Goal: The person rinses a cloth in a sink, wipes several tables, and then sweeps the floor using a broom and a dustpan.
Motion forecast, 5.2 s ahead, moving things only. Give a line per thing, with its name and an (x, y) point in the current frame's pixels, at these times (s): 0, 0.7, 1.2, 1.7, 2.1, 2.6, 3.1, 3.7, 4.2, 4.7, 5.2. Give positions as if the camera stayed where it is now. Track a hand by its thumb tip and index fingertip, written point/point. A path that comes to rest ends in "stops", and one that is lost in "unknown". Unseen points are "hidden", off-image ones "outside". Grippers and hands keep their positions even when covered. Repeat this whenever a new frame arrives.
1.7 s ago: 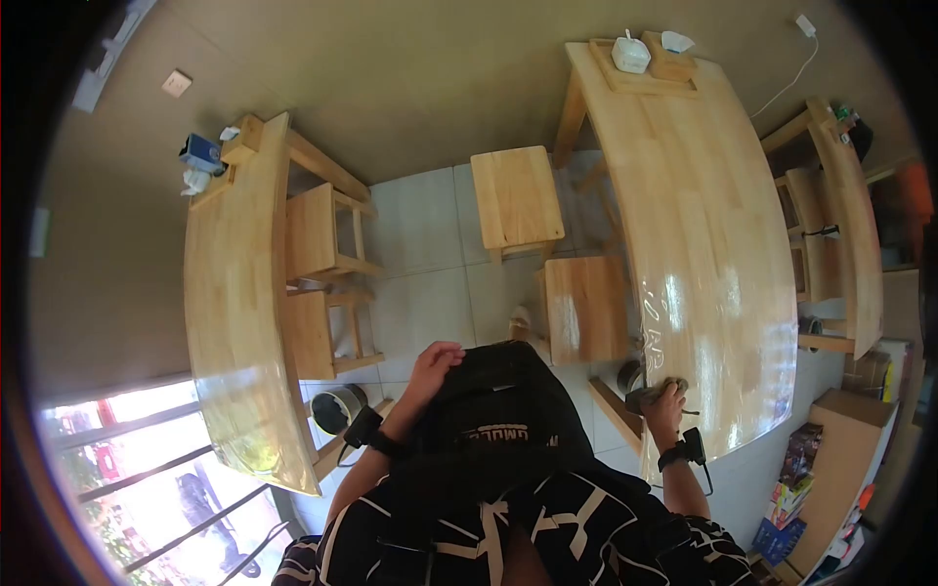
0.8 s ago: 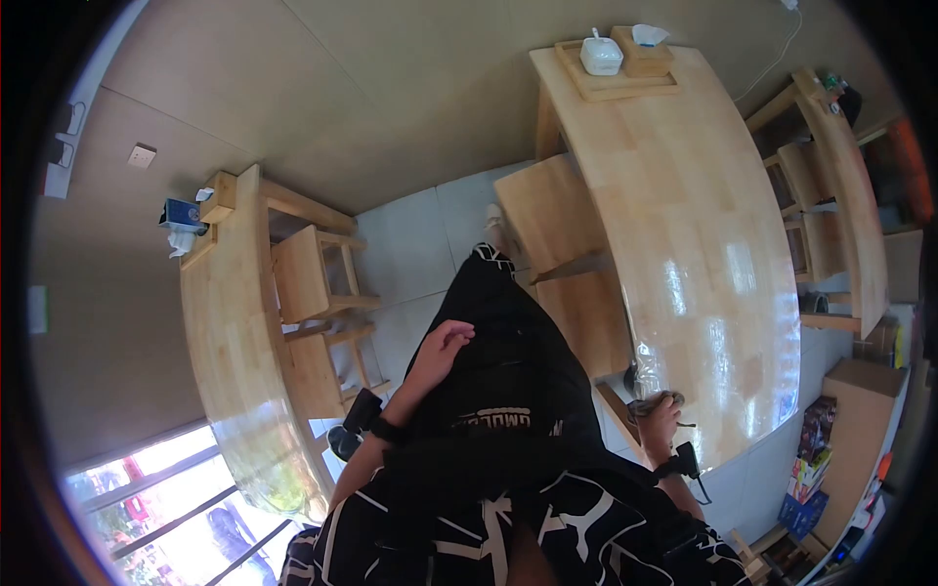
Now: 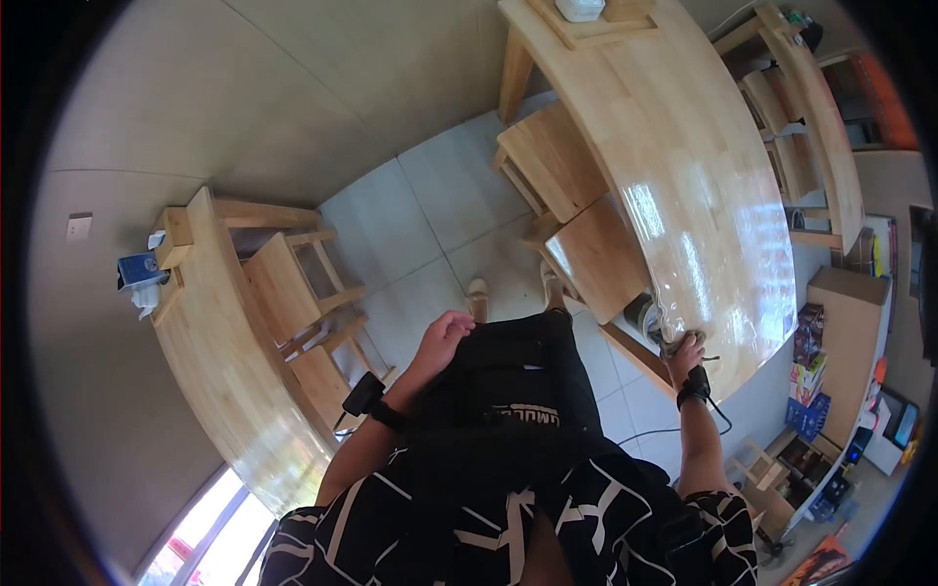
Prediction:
olive striped cloth: (683, 344) (686, 341) (688, 341) (716, 308) (725, 168) (771, 375) (518, 503) (609, 528) (660, 553) (691, 566) (711, 573)
left hand: (460, 324)/(469, 319) (468, 301)/(478, 297) (467, 299)/(477, 294) (538, 296)/(546, 295) (620, 291)/(622, 290) (671, 323)/(672, 323) (669, 376)/(668, 379) (695, 544)/(691, 545) (703, 547)/(701, 547) (697, 576)/(696, 577) (718, 557)/(717, 554)
right hand: (666, 349)/(692, 334) (674, 350)/(692, 338) (674, 352)/(693, 337) (705, 312)/(717, 304) (709, 176)/(715, 164) (752, 370)/(763, 368) (541, 500)/(536, 501) (613, 530)/(611, 525) (566, 533)/(564, 533) (598, 569)/(595, 569) (706, 574)/(709, 575)

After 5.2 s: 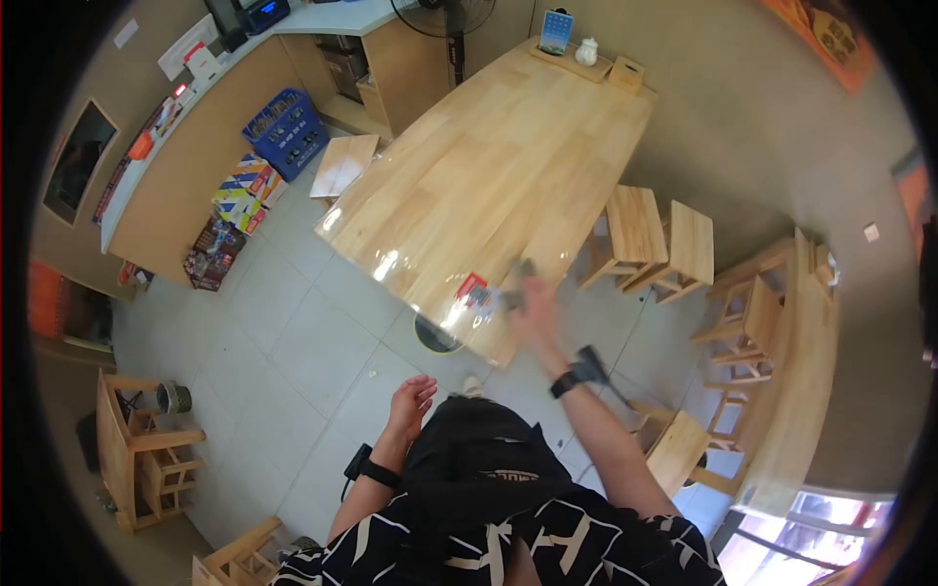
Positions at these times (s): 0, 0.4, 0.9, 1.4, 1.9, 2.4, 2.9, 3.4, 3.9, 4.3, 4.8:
olive striped cloth: (516, 287) (560, 168) (582, 87) (401, 128) (416, 114) (420, 198) (389, 212) (474, 126) (442, 226) (432, 233) (627, 113)
left hand: (422, 385)/(425, 376) (435, 315)/(415, 316) (432, 307)/(411, 329) (432, 304)/(407, 325) (434, 294)/(404, 317) (429, 313)/(410, 327) (491, 339)/(487, 350) (482, 342)/(481, 355) (480, 339)/(460, 369) (484, 330)/(458, 350) (485, 319)/(461, 338)
right hand: (520, 315)/(526, 287) (548, 173)/(546, 154) (564, 87)/(576, 82) (421, 139)/(414, 137) (421, 120)/(415, 113) (444, 196)/(431, 194) (418, 231)/(403, 229) (483, 143)/(472, 139) (468, 226)/(458, 229) (454, 227)/(445, 229) (618, 121)/(620, 113)

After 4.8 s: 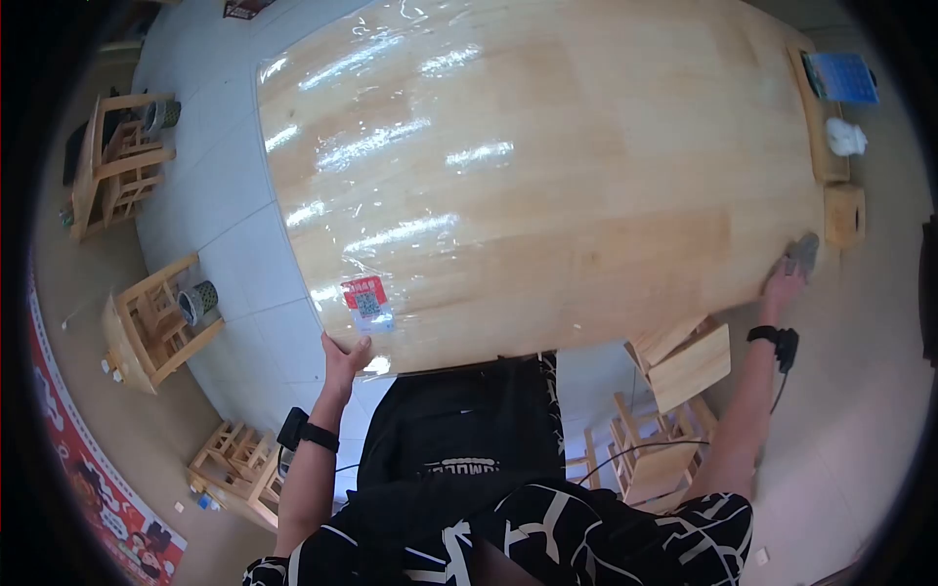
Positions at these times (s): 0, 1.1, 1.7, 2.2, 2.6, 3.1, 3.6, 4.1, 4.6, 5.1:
olive striped cloth: (797, 259) (777, 249) (821, 245) (405, 152) (683, 82) (290, 258) (346, 238) (94, 229) (74, 155) hidden
left hand: (368, 339)/(341, 324) (431, 311)/(420, 272) (447, 302)/(428, 259) (435, 309)/(418, 269) (339, 388)/(334, 375) (278, 367)/(280, 359) (211, 309)/(213, 301) (103, 233)/(95, 233) (75, 152)/(76, 149) unknown
right hand: (780, 250)/(794, 245) (759, 271)/(773, 258) (816, 238)/(825, 238) (407, 195)/(403, 180) (651, 62)/(657, 45) (304, 261)/(289, 258) (322, 232)/(334, 233) (99, 221)/(98, 219) (75, 145)/(76, 143) unknown

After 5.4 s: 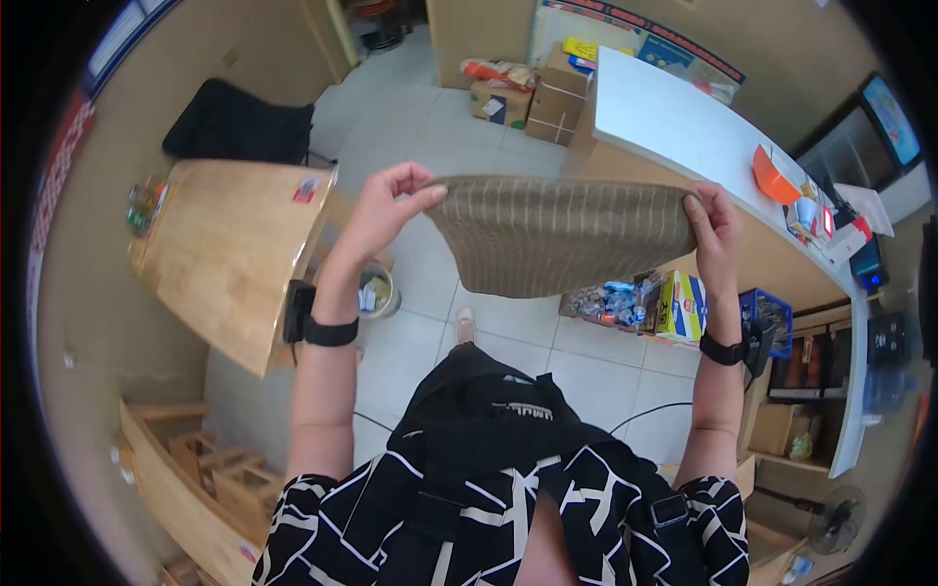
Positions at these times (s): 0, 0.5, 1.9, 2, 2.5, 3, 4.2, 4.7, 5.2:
olive striped cloth: (560, 231) (651, 68) (665, 88) (689, 98) (745, 118) (745, 118) hidden hidden hidden
left hand: (445, 193)/(438, 193) (608, 13)/(604, 17) (606, 73)/(609, 74) (572, 70)/(574, 71) (469, 92)/(472, 97) (398, 24)/(405, 26) outside outside outside
right hand: (692, 198)/(685, 191) (730, 76)/(726, 76) (654, 97)/(654, 88) (677, 103)/(680, 97) (634, 40)/(630, 34) outside outside outside outside

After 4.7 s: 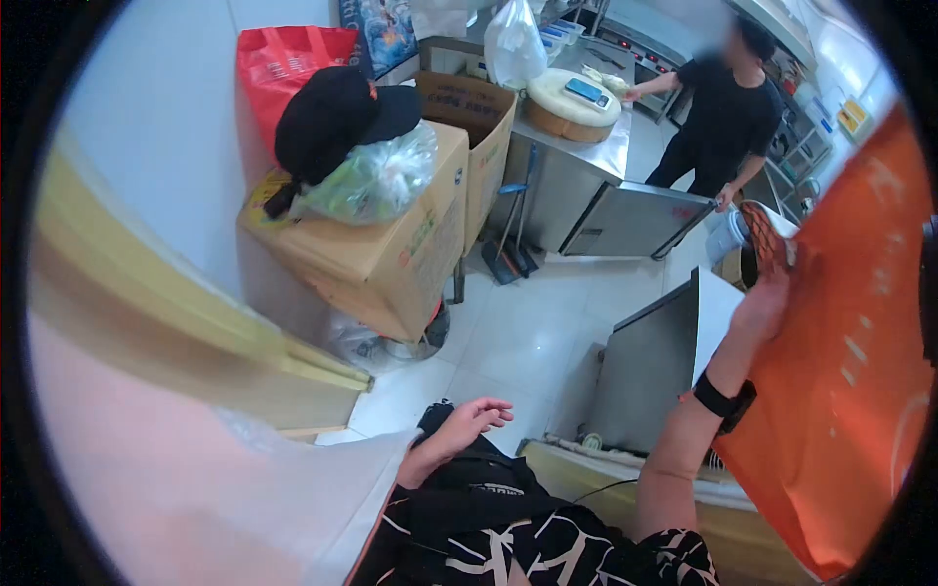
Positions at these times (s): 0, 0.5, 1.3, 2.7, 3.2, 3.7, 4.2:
orange split door curtain: (835, 366) outside stops
blue broom with long handle: (506, 234) (506, 234) (493, 227) (529, 321) (506, 384) (474, 462) outside
blue long-handled dustpan: (520, 258) (520, 258) (526, 245) (550, 308) (522, 375) (480, 424) (462, 459)
left hand: (496, 414)/(509, 409) (509, 259)/(518, 261) (523, 206)/(519, 215) (527, 291)/(532, 285) (515, 388)/(515, 384) (453, 421)/(464, 418) (445, 489)/(446, 482)
right hand: (786, 269)/(792, 249) (631, 204)/(632, 199) (528, 183)/(521, 194) (548, 291)/(541, 296) (532, 371)/(520, 379) (480, 490)/(474, 494) outside

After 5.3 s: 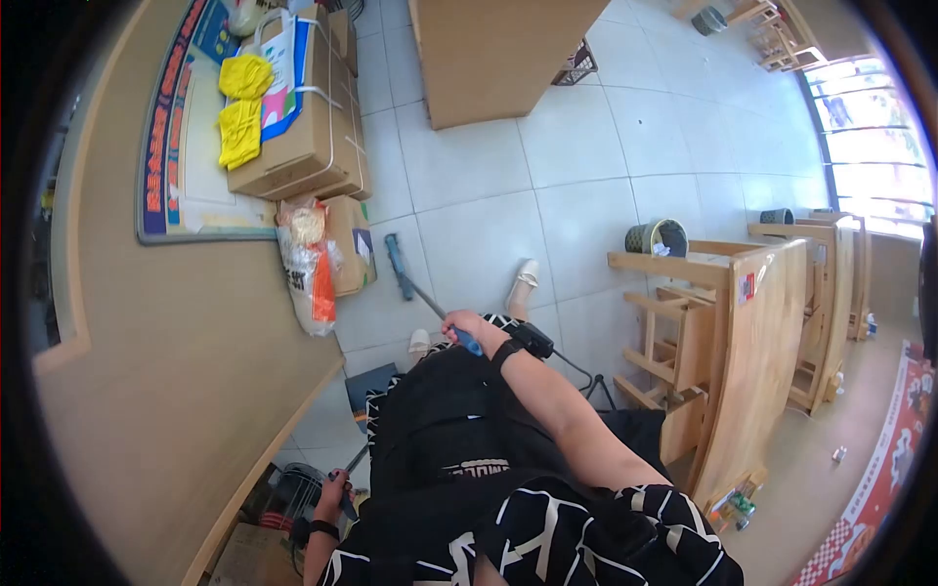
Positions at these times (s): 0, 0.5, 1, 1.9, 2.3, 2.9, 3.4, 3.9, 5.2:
blue broom with long handle: (427, 300) (662, 173) (660, 110) (725, 42) outside (759, 43) outside outside outside
blue long-handled dustpan: (372, 388) (478, 243) (577, 118) hidden hidden hidden outside outside outside
left hand: (346, 473)/(345, 476) (428, 346)/(429, 354) (528, 153)/(528, 156) unknown
right hand: (445, 328)/(444, 328) (671, 198)/(666, 190) (671, 133)/(665, 133) (728, 49)/(725, 54) (706, 5)/(708, 6) (765, 50)/(763, 50) (741, 0)/(738, 2) outside outside

